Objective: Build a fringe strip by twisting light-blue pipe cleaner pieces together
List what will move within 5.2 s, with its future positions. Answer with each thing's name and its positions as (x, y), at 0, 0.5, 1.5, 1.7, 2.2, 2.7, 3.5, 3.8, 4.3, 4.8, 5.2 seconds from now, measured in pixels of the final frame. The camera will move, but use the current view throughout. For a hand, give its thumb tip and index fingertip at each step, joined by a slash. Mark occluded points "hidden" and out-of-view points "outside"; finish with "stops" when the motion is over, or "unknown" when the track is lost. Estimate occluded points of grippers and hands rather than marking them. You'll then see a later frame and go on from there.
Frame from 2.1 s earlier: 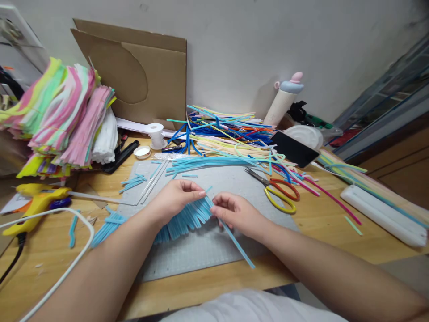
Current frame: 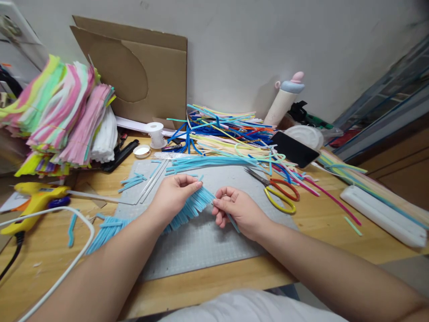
light-blue pipe cleaner fringe strip: (177, 218) (175, 219) (185, 216) (192, 213) (191, 212) (175, 221) (175, 226) (175, 228) (175, 231) (175, 234) (143, 225)
short light-blue pipe cleaner piece: (221, 208) (218, 207) (215, 200) (214, 199) (207, 191) (207, 192) (209, 195) (210, 197) (209, 199) (212, 211) (214, 218)
left hand: (207, 183)/(200, 186) (205, 183)/(199, 189) (209, 190)/(205, 194) (209, 191)/(207, 195) (209, 190)/(206, 193) (208, 195)/(202, 188) (212, 201)/(205, 199) (212, 202)/(206, 202) (214, 207)/(205, 211) (216, 214)/(213, 217) (209, 210)/(212, 213)
right hand: (212, 200)/(216, 200) (212, 205)/(216, 204) (216, 196)/(220, 209) (212, 201)/(216, 210) (208, 204)/(211, 208) (209, 204)/(211, 208) (211, 202)/(214, 207) (210, 205)/(214, 212) (212, 207)/(210, 204) (212, 210)/(211, 211) (209, 210)/(218, 219)

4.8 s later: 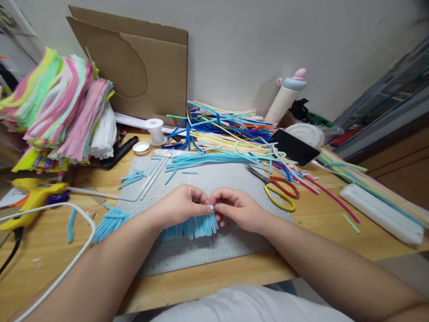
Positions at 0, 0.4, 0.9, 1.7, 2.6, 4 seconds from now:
light-blue pipe cleaner fringe strip: (174, 231) (142, 221) (141, 220) (139, 219) (142, 219) (143, 219)
short light-blue pipe cleaner piece: (212, 208) (214, 215) (213, 205) (215, 211) (218, 198) (216, 197)
left hand: (216, 211)/(213, 214) (209, 207)/(211, 210) (210, 203)/(211, 206) (210, 202)/(210, 206) (211, 208)/(212, 214) (213, 205)/(213, 212)
right hand: (212, 207)/(211, 208) (209, 206)/(218, 216) (212, 208)/(216, 207) (213, 205)/(218, 208) (213, 204)/(213, 207) (215, 201)/(216, 203)

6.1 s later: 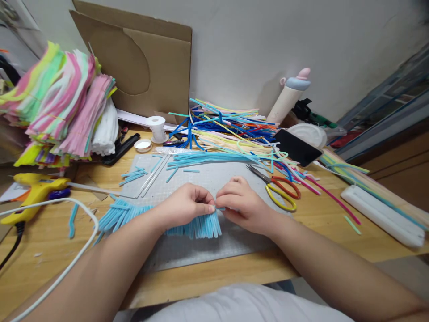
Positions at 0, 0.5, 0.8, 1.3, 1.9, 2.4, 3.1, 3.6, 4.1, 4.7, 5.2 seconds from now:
light-blue pipe cleaner fringe strip: (181, 230) (144, 215) (144, 214) (144, 214) (181, 229) (180, 231) (145, 218) (188, 230) (182, 227) (176, 228) (175, 224)
left hand: (218, 211)/(214, 213) (211, 202)/(213, 206) (212, 201)/(213, 206) (211, 204)/(213, 209) (215, 205)/(210, 210) (215, 208)/(213, 213) (211, 204)/(212, 208) (217, 207)/(213, 213) (218, 199)/(213, 204) (213, 201)/(209, 203) (211, 193)/(205, 194)
right hand: (224, 208)/(215, 211) (219, 199)/(217, 204) (215, 201)/(215, 200) (214, 201)/(216, 202) (213, 203)/(215, 201) (215, 207)/(215, 206) (213, 208)/(219, 211) (217, 214)/(216, 206) (214, 212)/(218, 205) (212, 213)/(217, 212) (271, 184)/(274, 185)

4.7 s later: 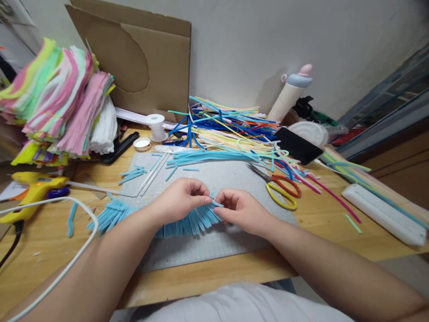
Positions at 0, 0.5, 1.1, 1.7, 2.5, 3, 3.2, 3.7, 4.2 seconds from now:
red and yellow handled scissors: (273, 182) (271, 182) (265, 196) (239, 197) (227, 190) (226, 190) (226, 191) (225, 191) (237, 183)
left hand: (213, 200)/(208, 202) (211, 192)/(205, 193) (209, 193)/(203, 192) (205, 190)/(201, 189) (207, 189)/(205, 190) (207, 191)/(207, 189) (207, 192)/(207, 191) stops
right hand: (212, 212)/(217, 211) (272, 183)/(274, 183) (256, 203)/(265, 193) (233, 207)/(243, 191) (233, 197)/(229, 185) (230, 197)/(227, 186) (229, 198)/(227, 189) (225, 196)/(227, 192) (238, 186)/(239, 180)

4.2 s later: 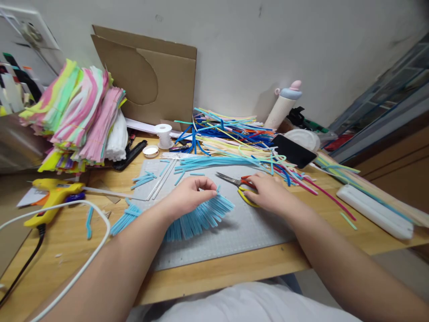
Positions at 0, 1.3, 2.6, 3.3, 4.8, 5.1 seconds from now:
left hand: (220, 194)/(217, 193) (227, 201)/(224, 207) (220, 196)/(217, 196) (220, 197)/(218, 199) (219, 216)/(216, 222) (220, 217)/(216, 222)
right hand: (243, 188)/(243, 183) (225, 206)/(225, 201) (222, 199)/(223, 205) (220, 195)/(223, 200) (222, 218)/(224, 216) (223, 216)/(225, 219)

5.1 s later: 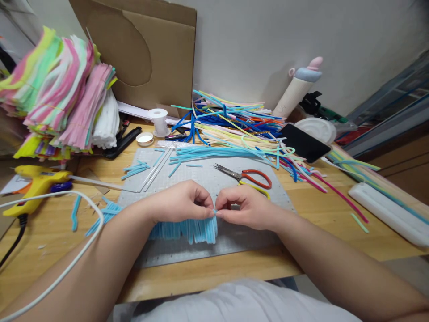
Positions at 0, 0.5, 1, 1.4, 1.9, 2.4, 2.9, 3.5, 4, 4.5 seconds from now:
light-blue pipe cleaner fringe strip: (174, 230) (175, 232) (173, 227) (174, 224) (175, 223) (178, 223) (175, 215) (200, 217) (203, 209) (205, 212)
red and yellow handled scissors: (245, 178) (245, 178) (245, 178) (245, 178) (245, 178) (245, 178) (249, 182) (287, 175) (276, 173) hidden
left hand: (214, 216)/(210, 221) (214, 219)/(209, 224) (213, 210)/(207, 215) (213, 202)/(207, 204) (214, 192)/(209, 197) (217, 195)/(213, 200) (245, 205)/(246, 197) (177, 245)/(190, 215) (187, 220)/(191, 196) (180, 228)/(190, 210)
right hand: (218, 215)/(220, 217) (220, 220)/(223, 229) (214, 209)/(214, 215) (213, 199)/(216, 201) (211, 200)/(216, 202) (227, 188)/(230, 193) (259, 194)/(246, 182) (286, 185)/(279, 176) (265, 176)/(259, 171) (210, 149)/(207, 149)

